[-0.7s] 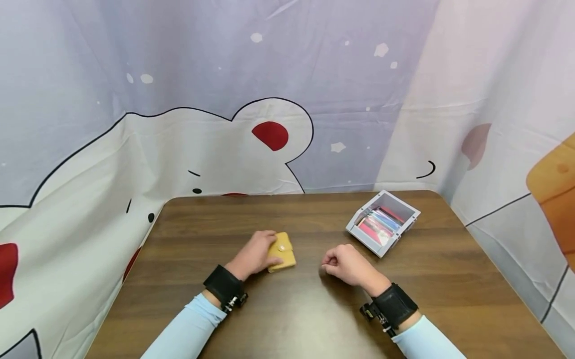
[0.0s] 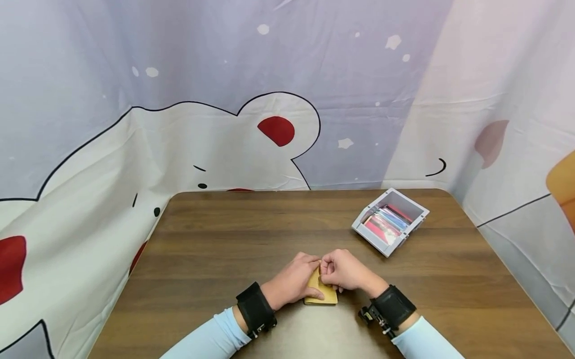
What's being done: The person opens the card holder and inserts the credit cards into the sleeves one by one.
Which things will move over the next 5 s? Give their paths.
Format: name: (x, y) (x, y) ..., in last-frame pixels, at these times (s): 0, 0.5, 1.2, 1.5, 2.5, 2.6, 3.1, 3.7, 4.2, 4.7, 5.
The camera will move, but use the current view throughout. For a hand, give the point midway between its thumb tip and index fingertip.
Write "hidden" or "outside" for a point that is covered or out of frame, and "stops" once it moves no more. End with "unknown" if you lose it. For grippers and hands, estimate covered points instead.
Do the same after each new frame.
yellow card holder: (321, 285) (322, 283) (320, 279) (308, 281) (307, 282) (307, 282) (306, 281) stops
left hand: (326, 282) (328, 287) (334, 288) (299, 283) (327, 283) (325, 282) (311, 284) (290, 288) stops
right hand: (326, 282) (352, 284) (341, 285) (341, 285) (341, 284) (341, 284) (341, 283) (341, 269) (384, 227) (389, 222) (386, 218)

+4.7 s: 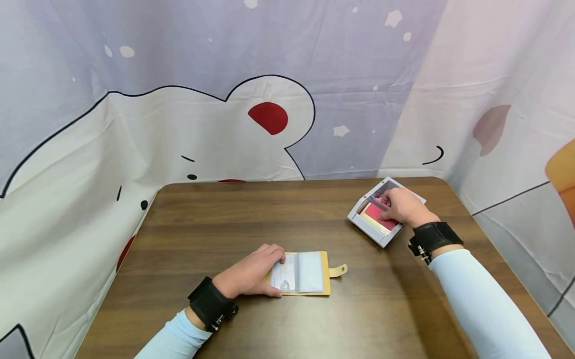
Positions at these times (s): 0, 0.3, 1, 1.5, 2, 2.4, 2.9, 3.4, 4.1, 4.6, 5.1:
red card with magnetic stripe: (380, 213) (383, 212) (293, 266) (295, 274) (300, 276) (308, 276) (311, 272) (311, 272) (308, 268) (289, 270) (284, 273)
gold card with magnetic stripe: (373, 223) (373, 223) (373, 223) (373, 223) (373, 223) (373, 223) (373, 223) (372, 216) (377, 214) (360, 224) (312, 252)
left hand: (285, 281) (285, 281) (286, 280) (287, 279) (287, 278) (287, 278) (285, 280) (316, 278) (322, 271) (291, 274) (283, 279)
right hand: (386, 214) (383, 210) (297, 265) (292, 271) (296, 273) (301, 277) (309, 251) (377, 214) (385, 209) (361, 219) (312, 247)

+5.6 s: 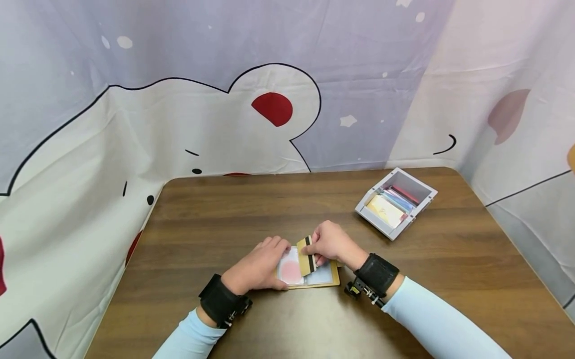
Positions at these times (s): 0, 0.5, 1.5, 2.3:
gold card with magnetic stripe: (306, 256) (301, 262) (291, 267) (290, 267)
right hand: (310, 255) (307, 262) (302, 267) (385, 207)

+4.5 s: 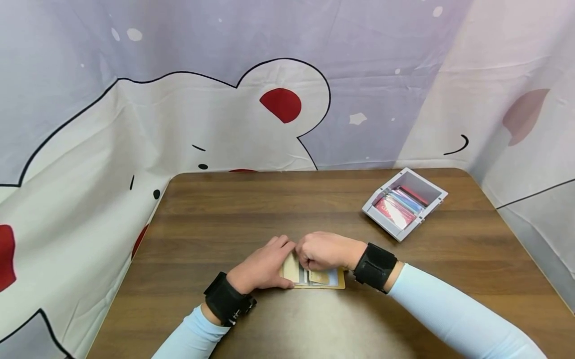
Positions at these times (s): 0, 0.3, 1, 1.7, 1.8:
right hand: (312, 268) (315, 268) (340, 231) (404, 208) (404, 206)

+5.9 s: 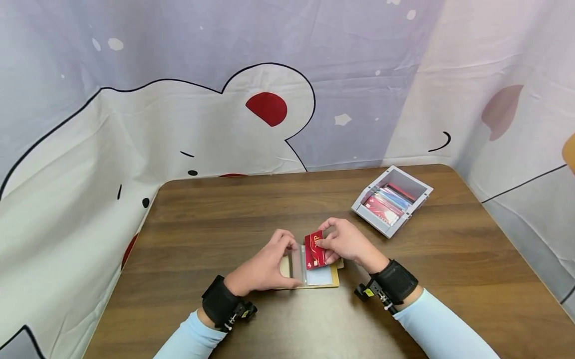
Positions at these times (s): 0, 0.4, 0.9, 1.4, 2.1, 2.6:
red VIP card: (315, 250) (308, 254) (309, 258) (295, 264) stops
left hand: (300, 268) (285, 273) (286, 274) (288, 271) stops
right hand: (319, 239) (315, 244) (316, 251) (304, 256) (309, 244) (382, 205)

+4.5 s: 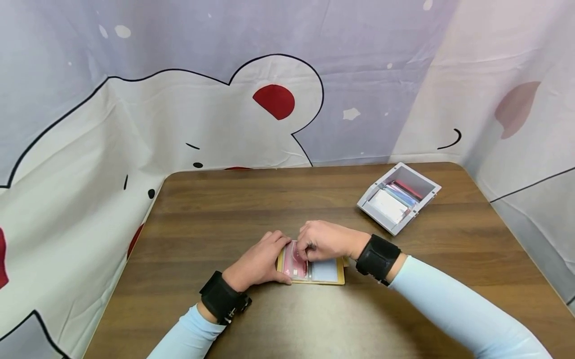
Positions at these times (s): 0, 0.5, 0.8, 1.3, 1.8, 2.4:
red VIP card: (305, 256) (308, 267) (314, 267) (322, 266) (324, 261) (324, 261)
right hand: (307, 258) (307, 263) (311, 266) (316, 268) (333, 226) (390, 198)

